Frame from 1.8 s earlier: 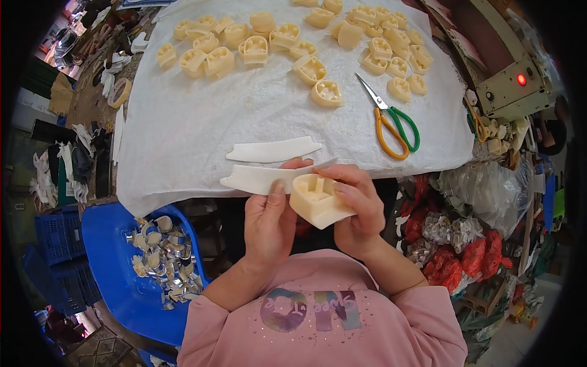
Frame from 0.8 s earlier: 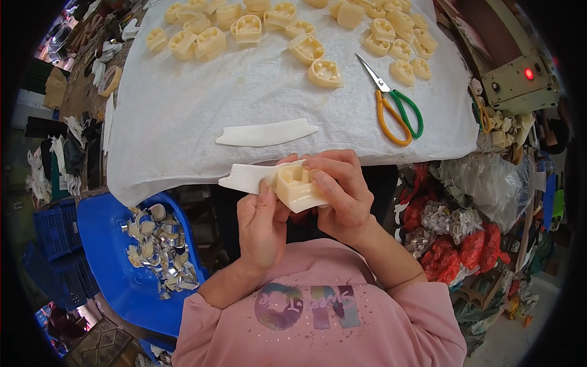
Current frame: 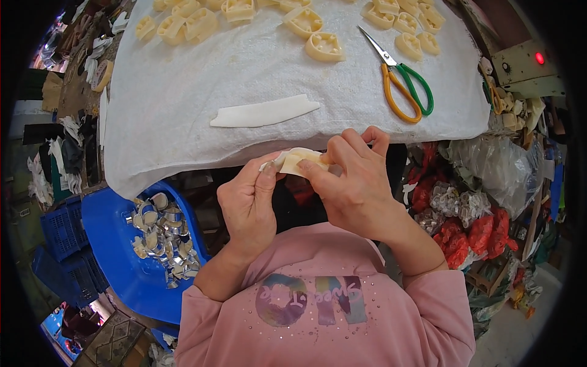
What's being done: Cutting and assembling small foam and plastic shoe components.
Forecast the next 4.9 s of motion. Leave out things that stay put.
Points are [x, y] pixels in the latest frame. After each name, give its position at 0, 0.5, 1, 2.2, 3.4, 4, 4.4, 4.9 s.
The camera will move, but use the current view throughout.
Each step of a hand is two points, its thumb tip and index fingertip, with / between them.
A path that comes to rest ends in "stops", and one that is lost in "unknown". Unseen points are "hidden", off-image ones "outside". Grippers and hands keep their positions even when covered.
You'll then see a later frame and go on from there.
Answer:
cream plastic shoe heel: [302, 162] [312, 158] [308, 170] [313, 184] [312, 175] [311, 179] [330, 188] [327, 182]
white and silver covering strip: [281, 158] [303, 148] [294, 171] [300, 171] [299, 168] [333, 153] [343, 175] [333, 168]
left hand: [270, 164]/[280, 152] [290, 170]/[290, 153] [288, 169]/[309, 152] [307, 183]/[300, 173] [314, 192]/[306, 185] [308, 188]/[303, 190] [322, 206]/[321, 213] [315, 199]/[317, 202]
right hand: [325, 183]/[308, 174] [327, 179]/[320, 177] [327, 185]/[309, 175] [331, 190]/[312, 172] [326, 192]/[308, 181] [358, 166]/[353, 153] [368, 187]/[351, 173] [357, 187]/[339, 166]

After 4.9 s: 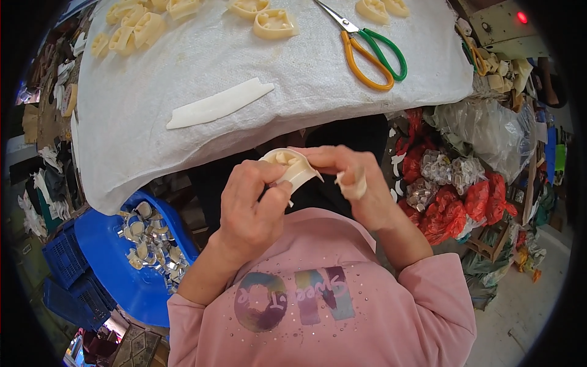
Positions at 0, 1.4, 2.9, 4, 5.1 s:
cream plastic shoe heel: [289, 169] [295, 163] [292, 170] [290, 181] [287, 168]
white and silver covering strip: [293, 152] [271, 163] [288, 140] [286, 155] [279, 143]
left hand: [281, 188]/[281, 192] [289, 167]/[279, 160] [266, 154]/[287, 117] [240, 151]/[283, 119] [260, 148]/[276, 133]
right hand: [321, 170]/[301, 148] [307, 160]/[302, 142] [297, 194]/[293, 127] [289, 137]/[273, 145] [297, 167]/[282, 132]

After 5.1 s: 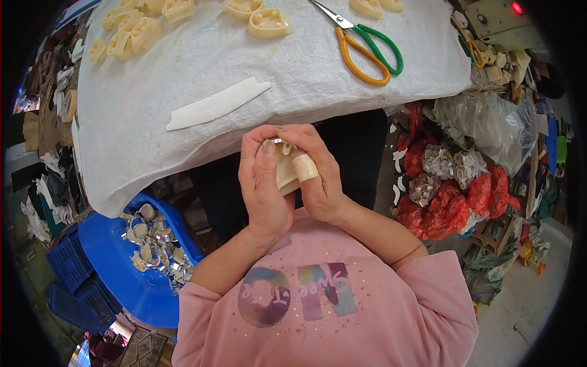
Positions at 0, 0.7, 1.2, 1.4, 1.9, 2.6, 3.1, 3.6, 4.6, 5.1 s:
cream plastic shoe heel: [286, 165] [275, 158] [278, 153] [287, 147] [291, 163] [283, 152] [288, 150] [280, 137] [238, 146] [239, 150]
white and silver covering strip: [278, 141] [264, 131] [278, 141] [291, 167] [281, 145] [289, 123] [294, 124] [287, 109] [241, 165] [246, 172]
left hand: [259, 146]/[274, 131] [274, 170]/[264, 121] [303, 193]/[247, 114] [301, 173]/[275, 126] [294, 179]/[281, 137] [299, 162]/[267, 139] [290, 160]/[272, 129] [300, 158]/[261, 111] [227, 175]/[233, 111] [233, 183]/[232, 113]
right hand: [296, 164]/[280, 130] [293, 153]/[273, 124] [282, 164]/[285, 140] [304, 149]/[295, 124] [295, 143]/[296, 141] [308, 128]/[283, 123] [291, 150]/[284, 114] [290, 134]/[286, 101] [356, 91]/[356, 72] [373, 59]/[371, 36]

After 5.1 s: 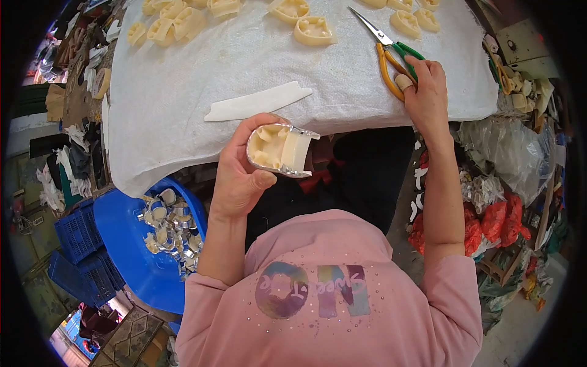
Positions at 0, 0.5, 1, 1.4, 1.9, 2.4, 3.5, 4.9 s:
cream plastic shoe heel: [279, 150] [274, 150] [275, 137] [278, 134] [368, 94] [359, 96] [358, 97] [366, 95]
white and silver covering strip: [283, 171] [288, 168] [280, 120] [289, 150] [365, 111] [356, 112] [354, 111] [364, 109]
green and yellow handled scissors: [393, 53] [405, 60] [418, 98] [390, 115] [453, 117] [431, 114] [422, 79] [426, 75]
left hand: [273, 179]/[273, 114] [293, 181]/[259, 118] [292, 157]/[260, 119] [290, 159]/[262, 114] [360, 113]/[370, 74] [355, 118]/[364, 79] [354, 119]/[360, 81] [363, 113]/[365, 76]
right hand: [407, 77]/[407, 55] [411, 85]/[417, 54] [410, 121]/[434, 90] [390, 140]/[405, 101] [460, 138]/[455, 88] [428, 117]/[430, 83] [424, 74]/[425, 47] [421, 74]/[422, 46]

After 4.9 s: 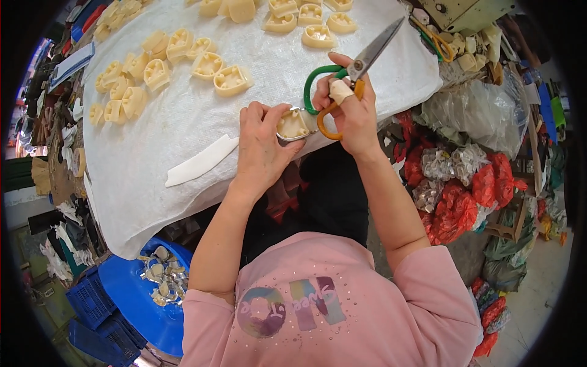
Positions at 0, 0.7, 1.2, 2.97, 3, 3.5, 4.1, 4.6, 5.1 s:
cream plastic shoe heel: [293, 124] [293, 122] [203, 195] hidden hidden hidden hidden hidden hidden
white and silver covering strip: [295, 138] [297, 136] [215, 208] hidden hidden hidden hidden hidden hidden
green and yellow handled scissors: [347, 83] [359, 99] [322, 80] [327, 83] stops
white and silver covering strip: [202, 161] [202, 161] [202, 161] [202, 161] [202, 161] [202, 161] [178, 172] [237, 72] hidden
left hand: [296, 141]/[286, 107] [295, 138]/[286, 107] [212, 221]/[197, 165] [187, 210]/[179, 198] [186, 211]/[179, 199] [188, 205]/[185, 199] [212, 200]/[206, 184] [214, 190]/[208, 173] [218, 188]/[207, 172]
right hand: [331, 87]/[328, 58] [343, 104]/[339, 72] [338, 92]/[328, 65] [210, 189]/[210, 180] [208, 189]/[208, 180] [211, 186]/[212, 178] [212, 168]/[210, 164] [266, 77]/[259, 72] [262, 133]/[249, 122]

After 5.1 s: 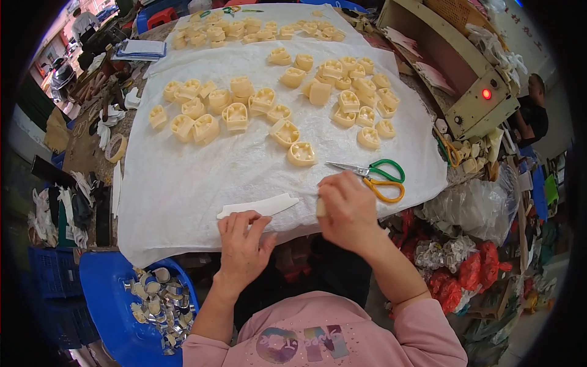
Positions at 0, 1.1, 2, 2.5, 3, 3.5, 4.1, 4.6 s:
white and silver covering strip: hidden [244, 233] [237, 242] [193, 225] [179, 195] [178, 193] [177, 189] [179, 185]
cream plastic shoe heel: [302, 154] [304, 156] [297, 142] [305, 143] [323, 162] stops
left hand: [269, 235]/[267, 219] [228, 229]/[246, 218] [218, 239]/[236, 227] [174, 226]/[191, 211] [163, 196]/[178, 181] [166, 196]/[176, 180] [164, 192]/[176, 178] [167, 188]/[177, 177]
right hand: [326, 203]/[324, 192] [319, 172]/[310, 146] [305, 143]/[300, 132] [319, 145]/[308, 130] [328, 170]/[326, 156] [333, 173]/[328, 161] [332, 171]/[329, 161] [327, 168]/[328, 163]

